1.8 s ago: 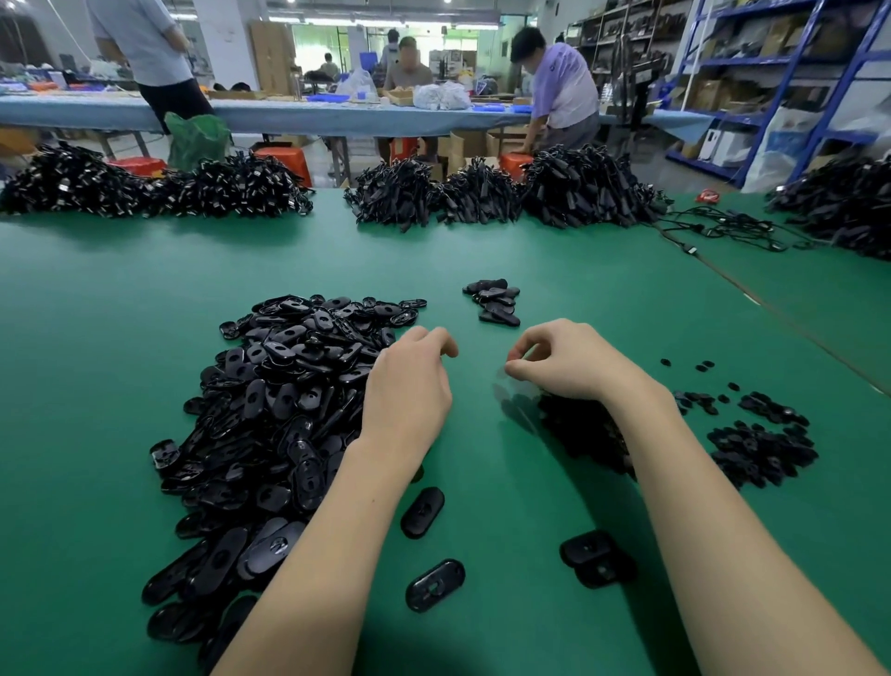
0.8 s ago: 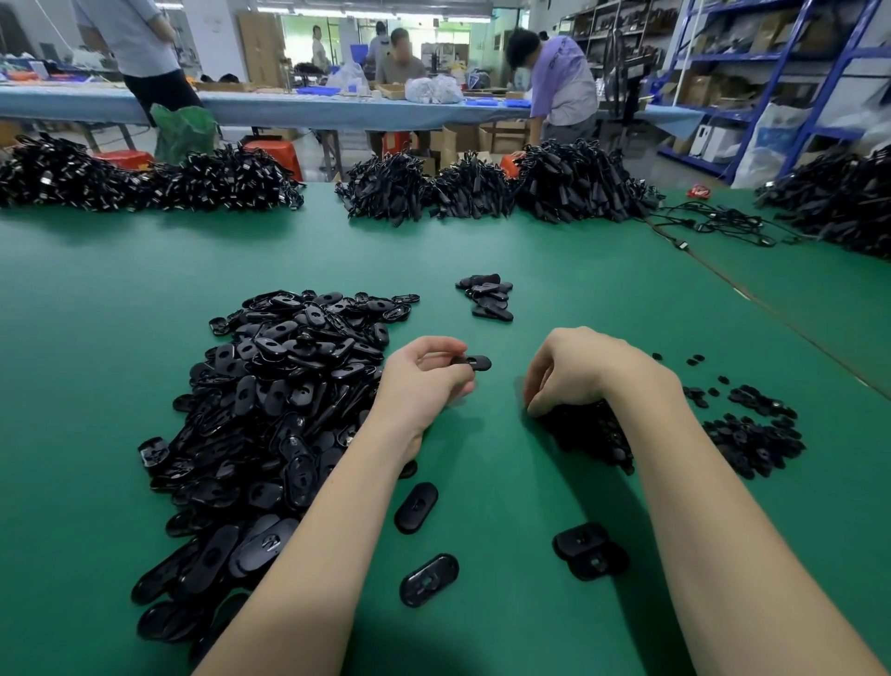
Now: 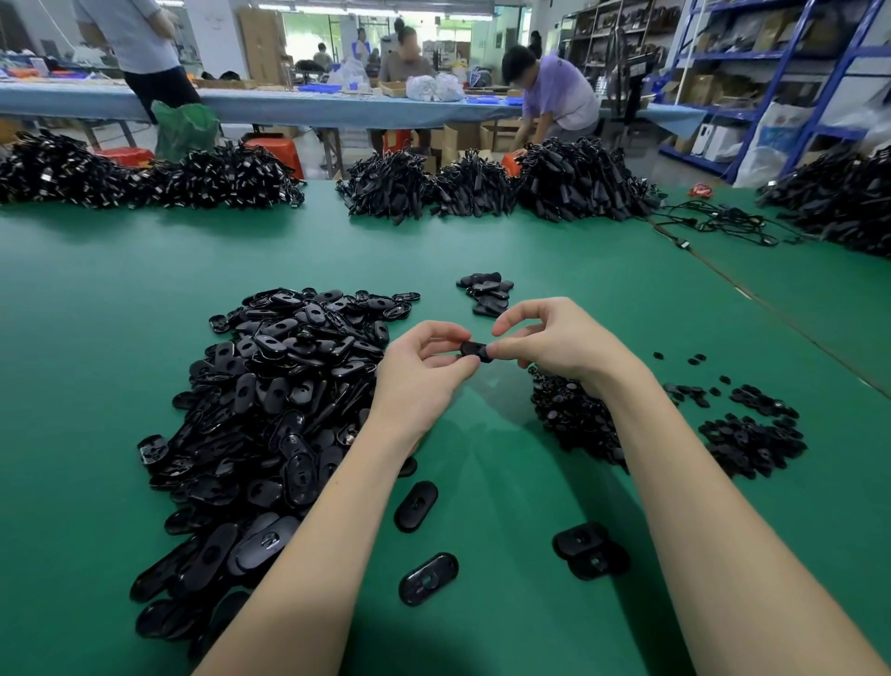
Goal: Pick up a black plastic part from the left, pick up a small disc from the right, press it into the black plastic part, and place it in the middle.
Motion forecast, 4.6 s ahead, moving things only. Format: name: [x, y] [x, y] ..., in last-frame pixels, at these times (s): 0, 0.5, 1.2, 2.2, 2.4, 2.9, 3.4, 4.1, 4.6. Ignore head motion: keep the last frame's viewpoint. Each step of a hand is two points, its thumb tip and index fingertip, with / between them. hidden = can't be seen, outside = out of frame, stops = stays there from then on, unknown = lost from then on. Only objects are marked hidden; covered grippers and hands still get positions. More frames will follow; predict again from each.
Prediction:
black oval plastic part: [473, 351] [471, 351] [463, 345] [456, 351] [456, 354] [454, 351] [451, 351] [481, 304] [474, 302]
left hand: [477, 362]/[470, 337] [475, 361]/[473, 338] [468, 353]/[462, 334] [461, 365]/[454, 351] [459, 368]/[454, 353] [458, 364]/[453, 350] [454, 361]/[452, 343] [501, 306]/[481, 294] [508, 317]/[492, 298]
right hand: [482, 348]/[494, 339] [478, 351]/[497, 339] [466, 341]/[485, 332] [465, 353]/[474, 355] [464, 357]/[475, 358] [460, 354]/[473, 353] [466, 359]/[463, 341] [498, 352]/[498, 346] [501, 358]/[502, 361]

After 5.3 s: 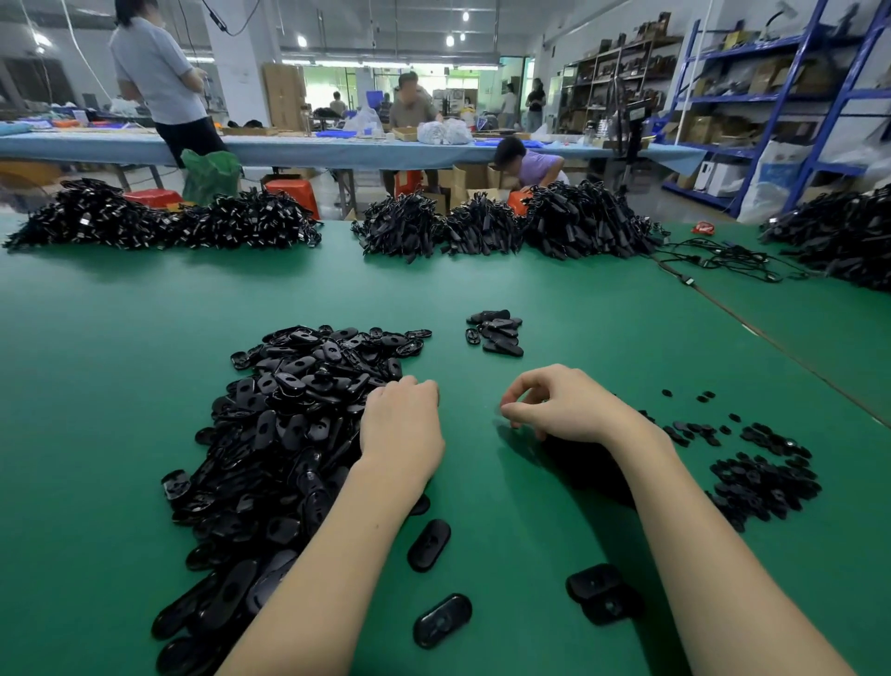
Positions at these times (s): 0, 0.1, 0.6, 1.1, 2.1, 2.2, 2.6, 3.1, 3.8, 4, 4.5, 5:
black oval plastic part: hidden hidden hidden [470, 401] [482, 385] [479, 386] [474, 387] [466, 386] [479, 378] stops
left hand: [417, 414]/[433, 394] [415, 414]/[435, 394] [419, 392]/[442, 381] [467, 399]/[476, 379] [475, 392]/[460, 380] [473, 394]/[462, 377] [468, 400]/[468, 381] [468, 399]/[469, 375] [476, 394]/[477, 375] stops
right hand: [507, 410]/[505, 414] [508, 408]/[508, 414] [503, 406]/[503, 413] [512, 398]/[510, 406] [538, 434]/[543, 426] [538, 431]/[543, 423] [548, 410]/[542, 409] [501, 384]/[497, 371] [496, 372]/[495, 369] [493, 372]/[493, 369] [491, 372]/[490, 372] [489, 375]/[487, 374]

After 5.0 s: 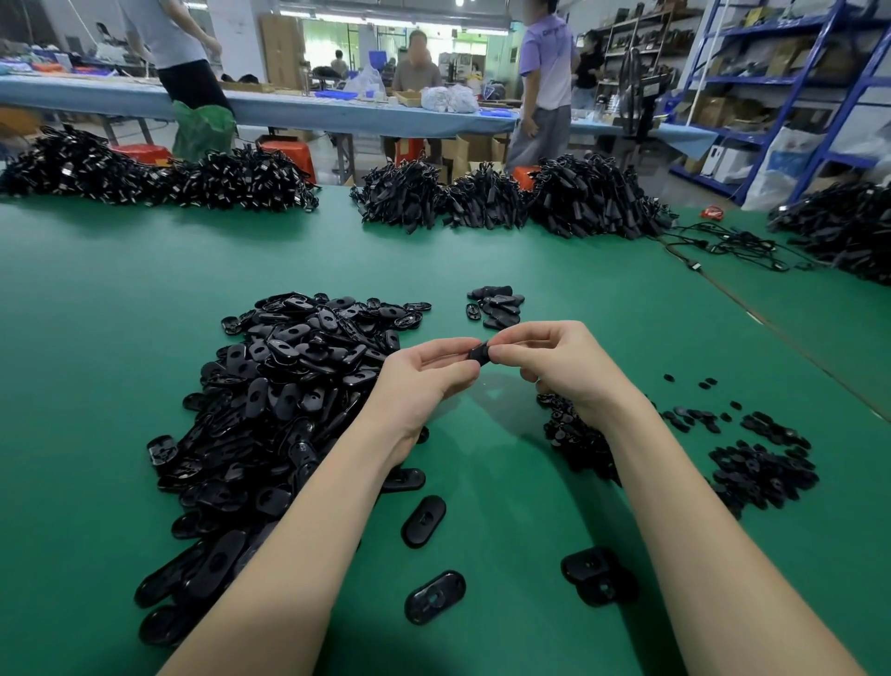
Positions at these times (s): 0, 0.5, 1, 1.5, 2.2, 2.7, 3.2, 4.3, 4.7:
black oval plastic part: [479, 354] [474, 353] [479, 361] [470, 367] [469, 374] [471, 366] [486, 326] [510, 323] [510, 323]
left hand: [476, 370]/[481, 346] [473, 366]/[477, 346] [468, 372]/[478, 357] [468, 379]/[475, 369] [468, 384]/[470, 375] [470, 380]/[469, 359] [494, 330]/[481, 327] [491, 376]/[481, 369] [423, 393]/[420, 366]
right hand: [491, 351]/[490, 351] [482, 350]/[484, 348] [480, 364]/[487, 357] [476, 376]/[482, 376] [478, 384]/[486, 378] [482, 366]/[484, 359] [516, 345]/[521, 338] [503, 376]/[505, 375] [499, 386]/[501, 387]

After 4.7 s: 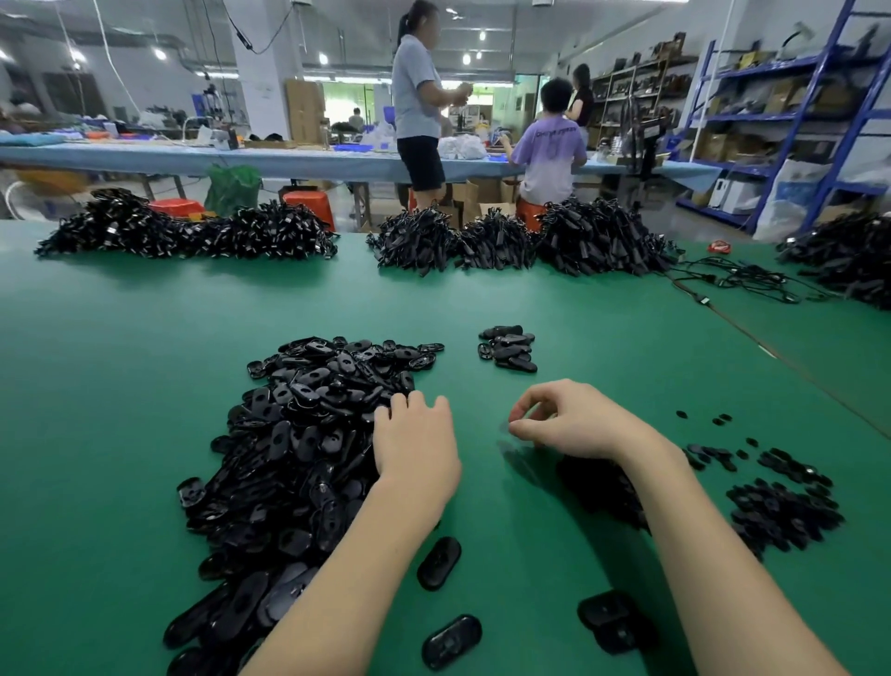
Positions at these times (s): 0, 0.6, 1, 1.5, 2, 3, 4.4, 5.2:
black oval plastic part: hidden hidden hidden hidden [498, 420] [478, 403] stops
left hand: [437, 433]/[434, 406] [428, 408]/[440, 395] [453, 426]/[456, 416] [436, 401]/[441, 395] [489, 419]/[508, 397] [475, 406]/[469, 390] [479, 401]/[480, 391] [489, 392]/[493, 384]
right hand: [511, 425]/[513, 427] [511, 425]/[514, 425] [510, 427]/[515, 428] [513, 427]/[516, 428] [578, 429]/[567, 418] [583, 424]/[565, 425] [487, 395]/[473, 397] [483, 374]/[487, 385]

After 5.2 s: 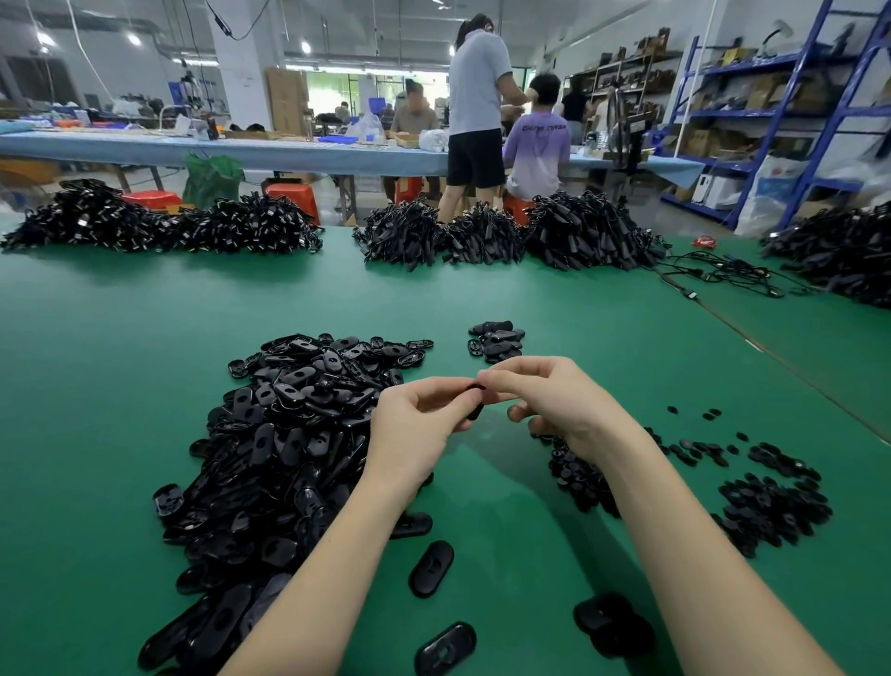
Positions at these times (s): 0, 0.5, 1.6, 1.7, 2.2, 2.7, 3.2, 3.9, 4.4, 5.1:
black oval plastic part: [475, 401] [480, 399] [479, 383] [479, 382] [477, 383] [472, 381] [470, 389] [462, 400] [459, 395] [496, 348]
left hand: [481, 391]/[485, 382] [487, 401]/[491, 386] [471, 395]/[476, 378] [472, 393]/[477, 377] [471, 390]/[477, 375] [469, 389]/[475, 374] [464, 401]/[471, 392] [463, 412]/[466, 404] [459, 404]/[461, 400] [463, 402]/[461, 401]
right hand: [474, 371]/[479, 383] [481, 399]/[486, 385] [484, 383]/[501, 377] [484, 383]/[500, 376] [482, 382]/[499, 375] [476, 378]/[493, 373] [468, 397]/[482, 392] [469, 406]/[480, 405] [470, 401]/[476, 398] [502, 355]/[500, 343]

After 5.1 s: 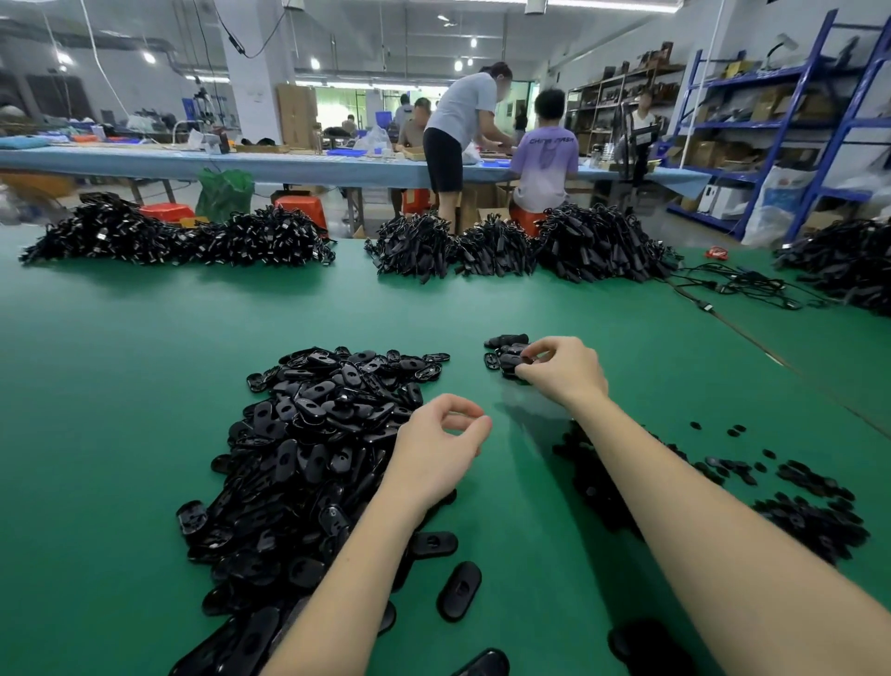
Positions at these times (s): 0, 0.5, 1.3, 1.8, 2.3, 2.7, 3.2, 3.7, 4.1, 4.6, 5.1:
black oval plastic part: hidden hidden hidden [427, 428] [425, 417] [501, 416] [511, 424] [509, 425] [492, 417] [500, 414] [498, 413]
left hand: [485, 418]/[483, 417] [498, 439]/[496, 441] [421, 432]/[430, 409] [429, 424]/[431, 404] [441, 414]/[437, 395] [504, 426]/[501, 405] [504, 424]/[505, 416] [502, 424]/[500, 421] [487, 430]/[479, 416] [494, 427]/[491, 412] [497, 419]/[500, 406]
right hand: [520, 369]/[518, 357] [524, 355]/[525, 350] [516, 429]/[516, 435] [513, 434]/[513, 442] [512, 438]/[512, 448] [541, 430]/[540, 434] [583, 443]/[570, 435] [566, 444]/[560, 443] [523, 409]/[529, 407] [522, 416]/[513, 406] [520, 417]/[519, 396]

